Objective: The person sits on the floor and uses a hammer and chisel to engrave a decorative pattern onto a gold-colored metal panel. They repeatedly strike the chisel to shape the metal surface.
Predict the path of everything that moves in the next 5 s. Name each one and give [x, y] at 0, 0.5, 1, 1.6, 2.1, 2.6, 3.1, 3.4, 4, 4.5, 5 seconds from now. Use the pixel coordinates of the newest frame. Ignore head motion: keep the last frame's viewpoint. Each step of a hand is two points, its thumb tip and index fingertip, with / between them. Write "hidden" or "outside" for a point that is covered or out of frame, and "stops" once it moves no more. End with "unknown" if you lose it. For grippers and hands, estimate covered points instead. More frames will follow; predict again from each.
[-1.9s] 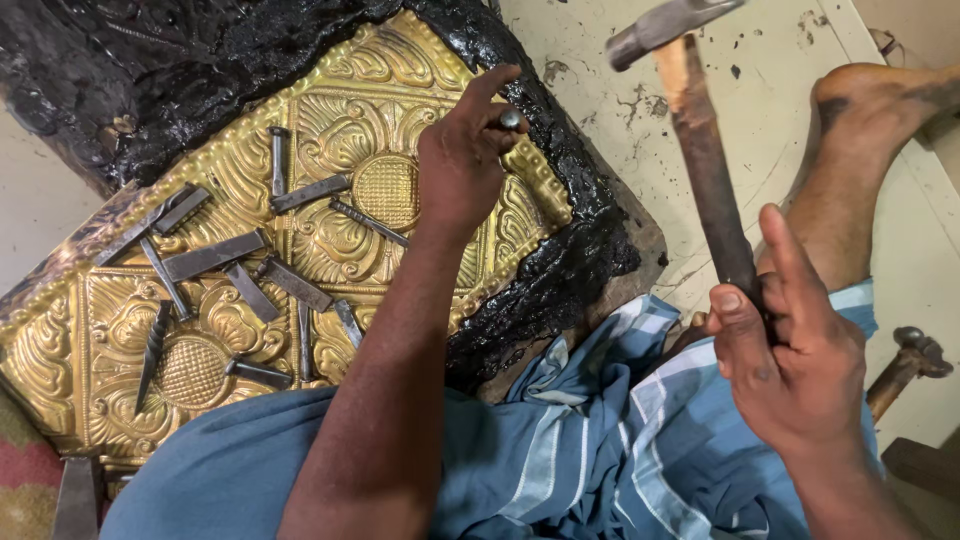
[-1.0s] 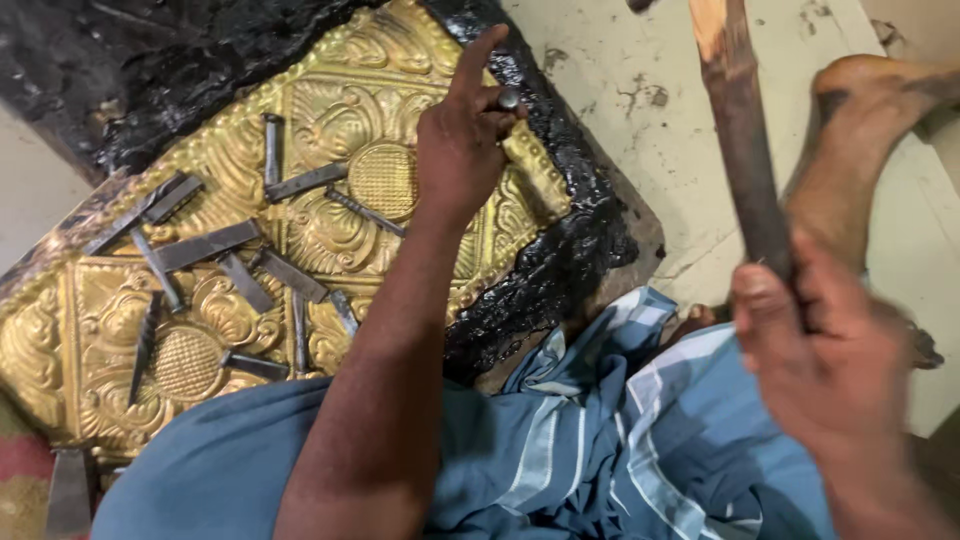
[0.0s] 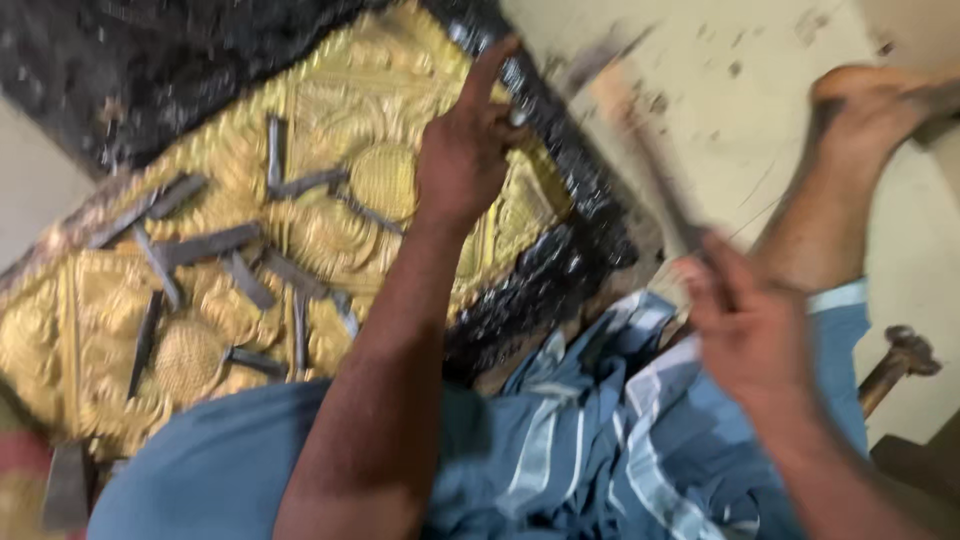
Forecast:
wooden-handled cross-peen hammer: [657, 172] [721, 138] hidden hidden [615, 169] [649, 173] [817, 149] [703, 164] [752, 141] [695, 142] [720, 128]
slim round steel punch: [514, 117] [521, 100] [516, 114] [516, 106] [522, 111] [524, 120] [528, 115] [530, 116] [507, 96] [512, 91] [516, 101]
left hand: [506, 104]/[510, 30] [507, 111]/[511, 37] [494, 105]/[511, 36] [505, 106]/[515, 34] [511, 103]/[517, 43] [515, 113]/[525, 45] [513, 132]/[522, 67] [507, 114]/[522, 75] [493, 100]/[516, 58] [495, 105]/[508, 43] [499, 113]/[519, 51]
right hand: [694, 280]/[705, 248] [725, 280]/[728, 250] [776, 269]/[799, 226] [764, 258]/[755, 261] [677, 274]/[685, 250] [672, 252]/[683, 227] [750, 255]/[757, 239] [704, 262]/[723, 234] [764, 275]/[780, 238] [716, 276]/[737, 234] [727, 262]/[746, 215]

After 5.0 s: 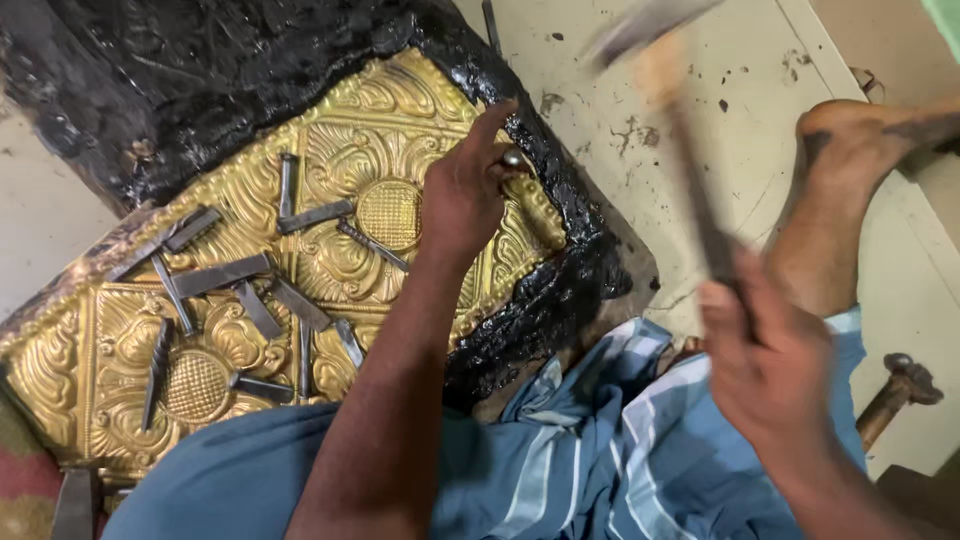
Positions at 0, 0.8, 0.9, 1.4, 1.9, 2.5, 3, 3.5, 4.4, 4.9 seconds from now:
wooden-handled cross-peen hammer: [693, 180] [667, 304] [680, 296] [895, 341] [619, 232] [590, 388] [584, 375] [578, 376] [582, 406] [587, 410]
slim round steel punch: [510, 159] [471, 133] [485, 153] [514, 175] [505, 190] [406, 79] [274, 268] [323, 291] stops
thick round-headed steel chisel: [262, 388] [262, 388] [262, 388] [262, 388] [262, 388] [262, 388] [262, 388] [262, 388] [278, 362] [509, 230]
left hand: [495, 170]/[510, 118] [475, 146]/[476, 109] [489, 155]/[503, 132] [504, 181]/[520, 131] [501, 190]/[506, 136] [401, 80]/[364, 43] [264, 247]/[224, 235] [158, 334]/[140, 316] [296, 359]/[292, 325] [497, 225]/[514, 190]
right hand: [710, 302]/[725, 257] [687, 406]/[696, 356] [690, 409]/[700, 356] [666, 338]/[690, 285] [658, 336]/[674, 299] [640, 484]/[615, 452] [626, 444]/[607, 424] [620, 447]/[602, 435] [626, 471]/[607, 455] [631, 480]/[611, 464]

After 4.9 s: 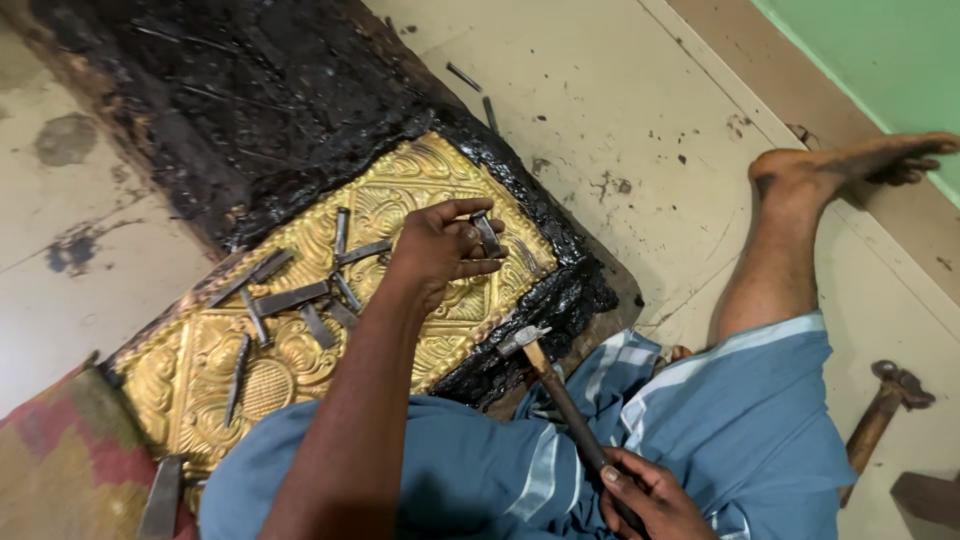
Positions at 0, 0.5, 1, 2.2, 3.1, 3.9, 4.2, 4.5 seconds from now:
wooden-handled cross-peen hammer: [567, 408] [637, 374] [643, 296] [622, 283] hidden hidden [740, 277] [816, 394]
thick round-headed steel chisel: [486, 234] [509, 202] [525, 213] [528, 230] [543, 232] stops
left hand: [476, 229]/[490, 205] [509, 209]/[515, 186] [513, 204]/[527, 193] [522, 221]/[524, 187] [525, 227]/[544, 192] [534, 230]/[548, 190] [527, 230]/[548, 192] [526, 214]/[551, 193]
right hand: [607, 468]/[591, 460] [649, 459]/[651, 433] [659, 379]/[646, 374] [639, 355]/[656, 368] [721, 336]/[731, 346] [654, 358]/[668, 360] [708, 378]/[709, 371] [661, 354]/[681, 357]

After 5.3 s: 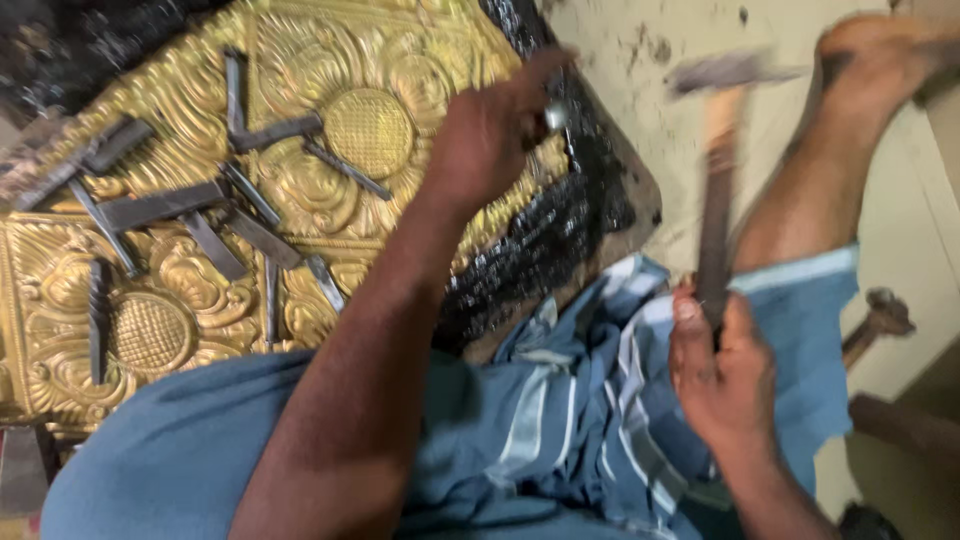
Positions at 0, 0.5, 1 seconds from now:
thick round-headed steel chisel: [552, 118] [561, 141] [562, 138]
left hand: [527, 116]/[557, 68] [532, 133]/[575, 87] [548, 99]/[580, 75]
right hand: [678, 318]/[672, 321] [829, 319]/[812, 317] [823, 364]/[788, 361]

